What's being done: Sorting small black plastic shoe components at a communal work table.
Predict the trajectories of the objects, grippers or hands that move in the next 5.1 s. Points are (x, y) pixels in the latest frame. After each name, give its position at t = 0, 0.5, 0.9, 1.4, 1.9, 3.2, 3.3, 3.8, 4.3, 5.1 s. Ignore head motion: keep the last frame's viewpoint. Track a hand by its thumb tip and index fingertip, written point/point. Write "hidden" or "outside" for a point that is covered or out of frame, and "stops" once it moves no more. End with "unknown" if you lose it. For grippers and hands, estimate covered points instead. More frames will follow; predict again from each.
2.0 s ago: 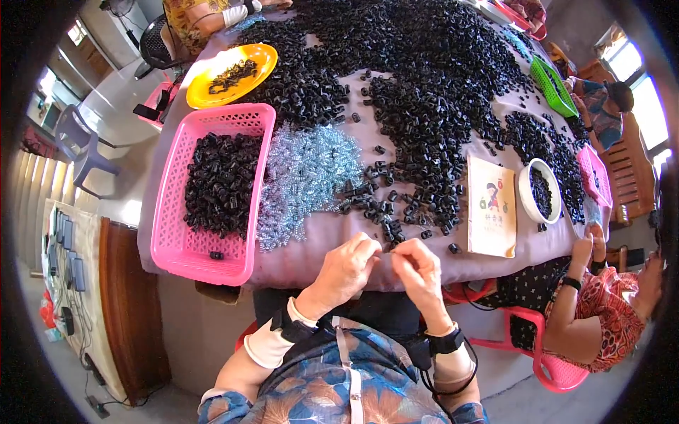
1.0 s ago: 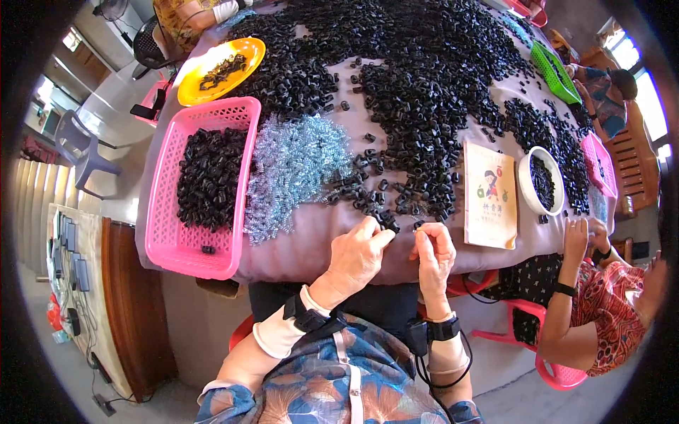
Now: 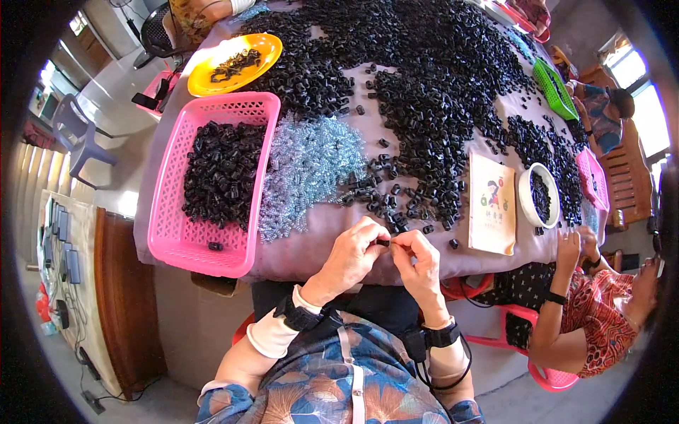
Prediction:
small black plastic component: (383, 243) (378, 239) (374, 233) (367, 232) (366, 231) (369, 228) stops
left hand: (380, 247)/(385, 237) (376, 244)/(380, 232) (370, 240)/(373, 230) (366, 239)/(367, 227) (366, 236)/(368, 226) (366, 230)/(369, 224) (365, 231)/(369, 223) stops
right hand: (395, 246)/(397, 244) (390, 240)/(390, 236) (384, 238)/(383, 229) (380, 237)/(376, 228) (376, 236)/(375, 228) (375, 232)/(376, 229) (373, 233)/(371, 227) (392, 191)/(381, 171) (406, 192)/(396, 180) (399, 166)/(393, 157)

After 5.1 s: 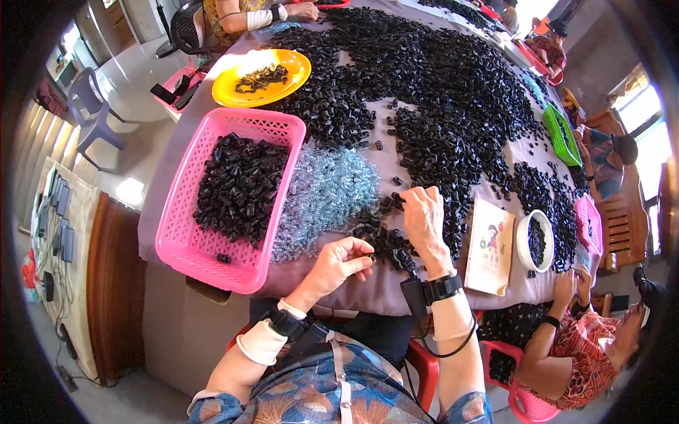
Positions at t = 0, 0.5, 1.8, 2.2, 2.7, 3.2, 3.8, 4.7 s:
small black plastic component: (371, 257) (371, 248) (369, 255) (367, 256) (355, 258) (359, 261) (360, 259) hidden
left hand: (370, 260)/(372, 251) (364, 251)/(369, 245) (366, 256)/(371, 251) (363, 259)/(367, 252) (355, 261)/(355, 244) (354, 259)/(355, 246) (357, 260)/(357, 244) (337, 240)/(335, 232)
right hand: (409, 203)/(404, 194) (391, 247)/(385, 240) (370, 262)/(373, 259) (365, 262)/(369, 261) (350, 265)/(351, 245) (351, 270)/(351, 255) (351, 265)/(350, 254) (390, 272)/(388, 269)

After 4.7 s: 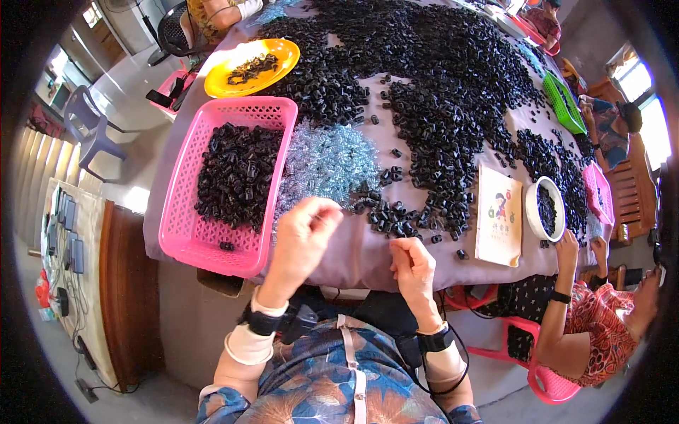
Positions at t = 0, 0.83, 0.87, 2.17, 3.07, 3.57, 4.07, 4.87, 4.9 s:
left hand: (337, 217)/(335, 209) (368, 231)/(370, 221) (368, 231)/(369, 220) (371, 219)/(366, 213) (356, 216)/(353, 208) (347, 224)/(349, 211) stops
right hand: (396, 248)/(394, 244) (412, 245)/(419, 233) (408, 245)/(415, 231) (419, 245)/(420, 240) (426, 222)/(427, 214) (402, 192)/(403, 179) (354, 141)/(350, 120) (362, 135)/(363, 121) (361, 138)/(361, 123)

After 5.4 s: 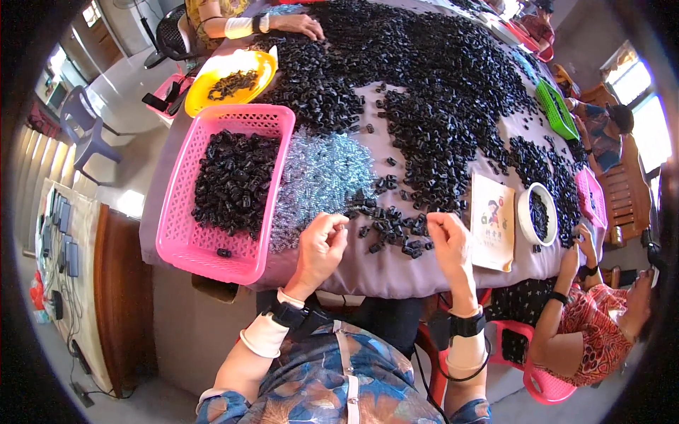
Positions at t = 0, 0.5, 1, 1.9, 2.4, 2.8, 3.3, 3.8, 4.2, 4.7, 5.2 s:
handful of black plastic components: hidden hidden hidden (395, 229) (395, 229) (395, 229) (379, 222) (393, 231) (403, 239) (404, 227) hidden
right hand: (432, 225)/(431, 217) (417, 230)/(414, 227) (394, 210)/(394, 208) (423, 208)/(422, 203) (428, 202)/(427, 199) (416, 212)/(416, 199) (369, 241)/(373, 215) (361, 218)/(357, 204) (401, 202)/(402, 197) (397, 221)/(401, 213) (367, 202)/(368, 195)

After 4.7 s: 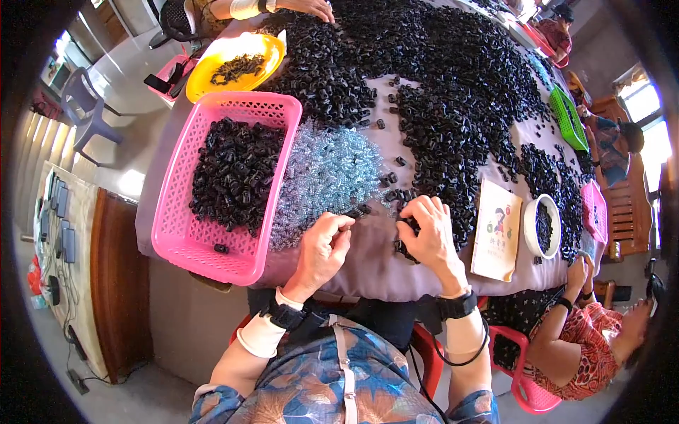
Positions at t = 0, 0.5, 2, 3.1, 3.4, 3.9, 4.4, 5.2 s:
handful of black plastic components: (410, 230) hidden (413, 231) (417, 229) (412, 222) (425, 212) (410, 150) (308, 75)
right hand: (404, 223)/(408, 216) (373, 201)/(375, 194) (423, 232)/(423, 210) (409, 222)/(415, 214) (385, 241)/(406, 203) (418, 202)/(424, 196) (423, 127)/(408, 121) (296, 75)/(305, 71)

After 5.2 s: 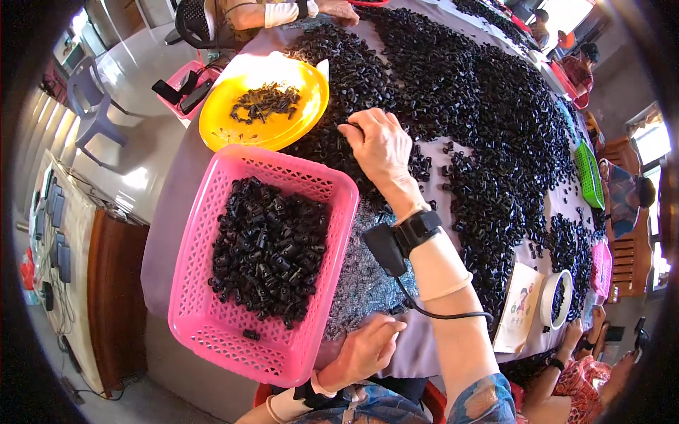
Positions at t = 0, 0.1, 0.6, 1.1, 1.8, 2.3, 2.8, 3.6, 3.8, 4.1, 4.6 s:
handful of black plastic components: hidden hidden hidden (469, 328) (469, 328) (469, 328) (468, 312) (463, 298) (464, 290) (463, 292) (487, 283)
left hand: (393, 335)/(402, 323) (392, 336)/(401, 324) (387, 329)/(398, 323) (385, 319)/(393, 314) (384, 318)/(392, 313) (385, 319)/(393, 314) stops
right hand: (343, 128)/(354, 125) (334, 126)/(346, 127) (415, 138)/(410, 120) (501, 328)/(506, 318) (471, 339)/(479, 331) (431, 322)/(472, 302) (447, 298)/(478, 285) (432, 282)/(466, 264) (430, 276)/(455, 258) (451, 271)/(456, 266) (488, 249)/(482, 247)

